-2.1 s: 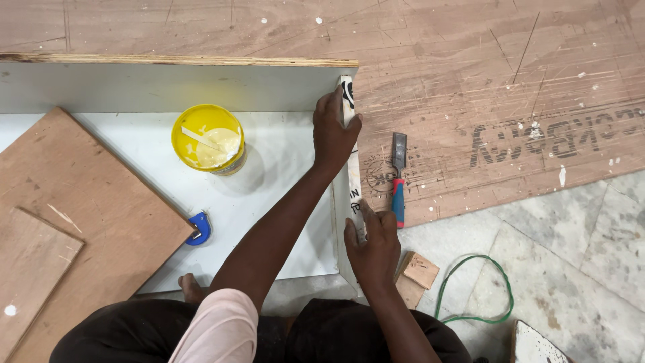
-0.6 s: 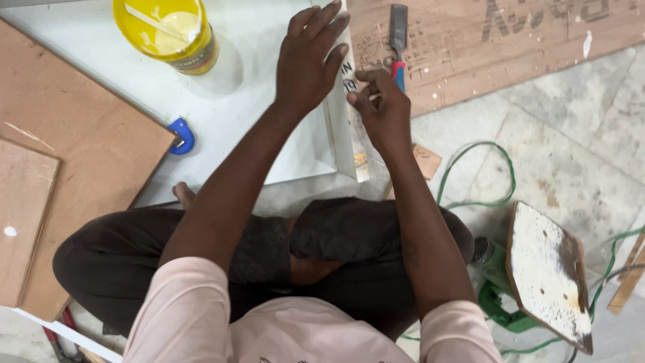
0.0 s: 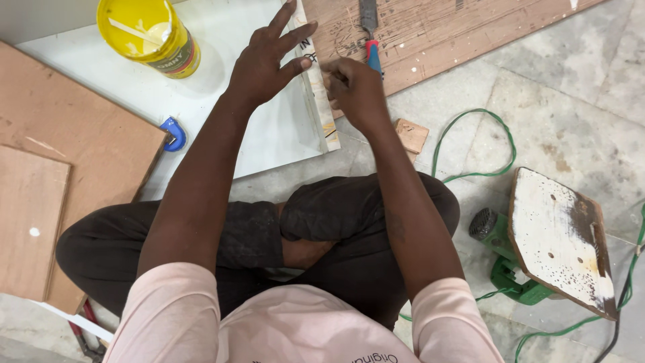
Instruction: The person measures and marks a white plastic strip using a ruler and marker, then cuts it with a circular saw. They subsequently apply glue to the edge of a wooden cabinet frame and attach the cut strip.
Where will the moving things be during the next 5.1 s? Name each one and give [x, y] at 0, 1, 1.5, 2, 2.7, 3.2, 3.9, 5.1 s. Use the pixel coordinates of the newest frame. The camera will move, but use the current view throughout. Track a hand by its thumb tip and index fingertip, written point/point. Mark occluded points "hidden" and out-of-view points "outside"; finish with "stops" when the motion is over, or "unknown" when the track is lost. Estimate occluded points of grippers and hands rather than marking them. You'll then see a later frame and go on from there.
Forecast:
white edge strip with printed backing: [312, 63] [294, 44] [289, 42] [275, 28] [290, 12] [252, 23] [249, 38] outside
left hand: [309, 67]/[312, 28] [312, 61]/[309, 20] [312, 60]/[308, 19] [312, 55]/[310, 17] outside unknown
right hand: [326, 81]/[324, 71] [327, 145]/[334, 122] [327, 141]/[334, 119] [326, 140]/[322, 111] [322, 123]/[325, 102] [323, 126]/[312, 103] [318, 110]/[309, 102] [308, 98]/[311, 74]

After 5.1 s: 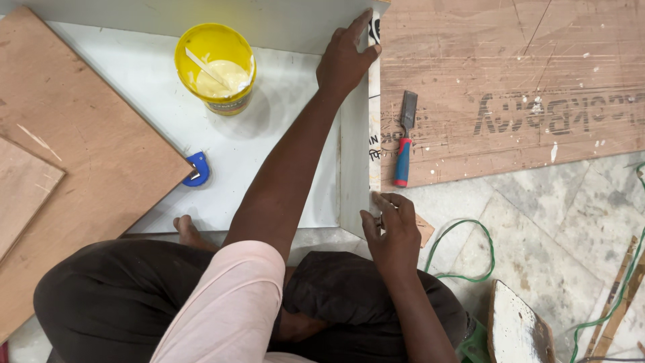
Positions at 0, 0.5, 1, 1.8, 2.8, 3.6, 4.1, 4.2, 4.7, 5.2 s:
white edge strip with printed backing: [375, 121] [374, 132] [381, 125] [379, 121] [371, 117] [342, 107] stops
blue tape measure: [197, 169] [197, 169] [197, 169] [197, 169] [197, 169] [197, 169] [188, 182] [193, 180] [248, 172] [250, 173]
large plywood board: [71, 151] [71, 151] [71, 151] [71, 151] [71, 151] [71, 151] [70, 188] [70, 191] [48, 143] outside
small plywood piece with white spot: [22, 187] [22, 187] [22, 187] [22, 187] [22, 187] [22, 187] [22, 187] [22, 187] [22, 187] outside
right hand: [363, 214]/[374, 194] [374, 208]/[379, 191] [377, 196]/[385, 168] [379, 197]/[392, 171] [374, 188]/[378, 162] [290, 214]/[293, 212] [185, 197]/[176, 159] [179, 194]/[174, 162] [226, 190]/[244, 162] [234, 188]/[245, 157]

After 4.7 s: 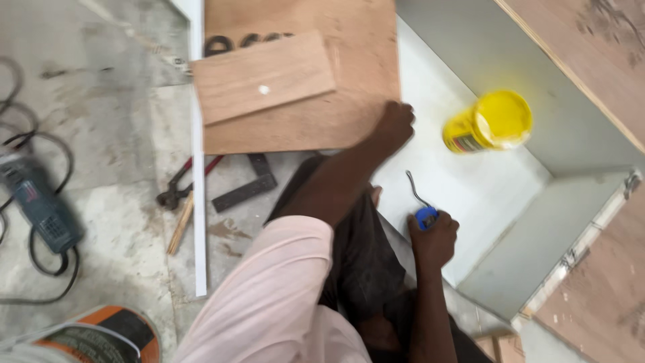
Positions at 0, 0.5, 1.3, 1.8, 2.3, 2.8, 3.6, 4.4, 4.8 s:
blue tape measure: [426, 218] [423, 219] [424, 219] [431, 216] [426, 180] stops
large plywood board: [307, 81] [250, 70] [251, 80] [293, 71] [308, 81] stops
small plywood piece with white spot: [264, 79] [221, 63] [197, 63] [231, 56] stops
left hand: [402, 137]/[402, 133] [357, 109]/[382, 81] [349, 106]/[353, 92] [364, 132]/[365, 119] [185, 184]/[175, 182] [269, 216]/[264, 199] [390, 197]/[390, 190] [446, 207]/[440, 196] [432, 140]/[430, 125]
right hand: [408, 217]/[438, 212] [411, 220]/[442, 210] [409, 217]/[441, 209] [415, 217]/[447, 206] [410, 241]/[415, 245] outside outside outside [429, 237]/[437, 243]

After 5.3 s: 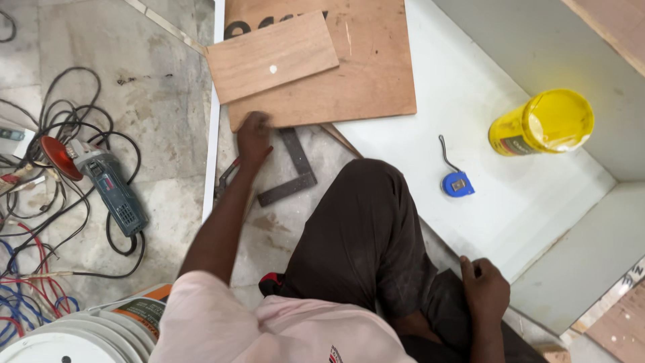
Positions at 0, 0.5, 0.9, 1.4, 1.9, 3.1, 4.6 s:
white edge strip with printed backing: [610, 297] [610, 297] [610, 297] [623, 305] [562, 242] [476, 188] [500, 186]
yellow glue tub: [545, 123] [545, 123] [545, 123] [545, 123] [545, 123] [549, 156] [590, 228]
small white glue spreader: hidden hidden hidden hidden [606, 176] hidden outside
left hand: [269, 127]/[268, 117] [444, 162]/[447, 144] outside [618, 331]/[637, 320] [601, 296]/[593, 274] [554, 155]/[550, 132] [608, 188]/[594, 201]
right hand: [462, 259]/[473, 271] outside outside outside [531, 362]/outside [553, 147]/[567, 143] outside

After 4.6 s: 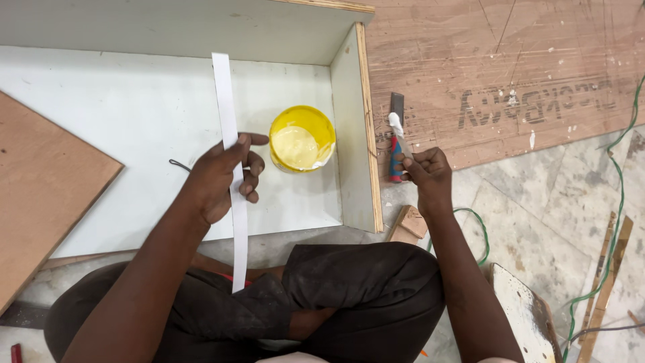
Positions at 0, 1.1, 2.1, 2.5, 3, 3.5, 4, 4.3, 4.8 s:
white edge strip with printed backing: [235, 173] [251, 169] [238, 169] [235, 195] [228, 191] [224, 194] [225, 197] [226, 197] [229, 207]
small white glue spreader: [400, 136] [390, 150] [421, 233] [401, 198] [409, 226] [425, 202] [408, 134] [401, 149] [405, 66]
left hand: [245, 135]/[263, 142] [252, 138]/[271, 139] [233, 142]/[258, 131] [231, 165]/[257, 154] [222, 160]/[244, 152] [220, 162]/[241, 155] [222, 161]/[242, 156] [223, 161]/[243, 156] [227, 164]/[246, 159]
right hand: [408, 160]/[415, 158] [415, 170]/[406, 160] [440, 234]/[436, 234] [412, 198]/[409, 204] [422, 221]/[422, 225] [429, 207]/[431, 198] [417, 141]/[414, 132] [412, 153]/[407, 142] [408, 87]/[403, 77]

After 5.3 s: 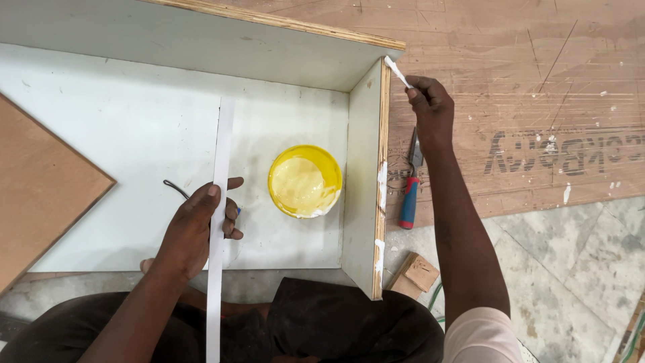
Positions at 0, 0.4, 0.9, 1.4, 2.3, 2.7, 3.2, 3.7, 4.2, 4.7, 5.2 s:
white edge strip with printed backing: [218, 230] [219, 233] [225, 232] [226, 234] [225, 240] stops
small white glue spreader: [398, 74] [400, 73] [401, 71] [400, 71] [394, 76] [384, 100] [396, 133] [397, 92] [388, 92] [388, 101] [386, 102]
left hand: [217, 187]/[240, 184] [218, 189]/[241, 187] [226, 189]/[248, 189] [228, 191]/[249, 191] [227, 195]/[249, 194] [227, 195]/[250, 194] [228, 198]/[250, 197] [233, 199]/[254, 198] stops
right hand: [409, 88]/[408, 80] [425, 86]/[422, 78] [422, 77]/[417, 71] [418, 86]/[413, 80] [414, 86]/[408, 78] [404, 106]/[400, 99] [418, 141]/[415, 132] [402, 108]/[395, 103] [386, 111]/[380, 107] [395, 116]/[391, 115] [409, 119]/[400, 109]

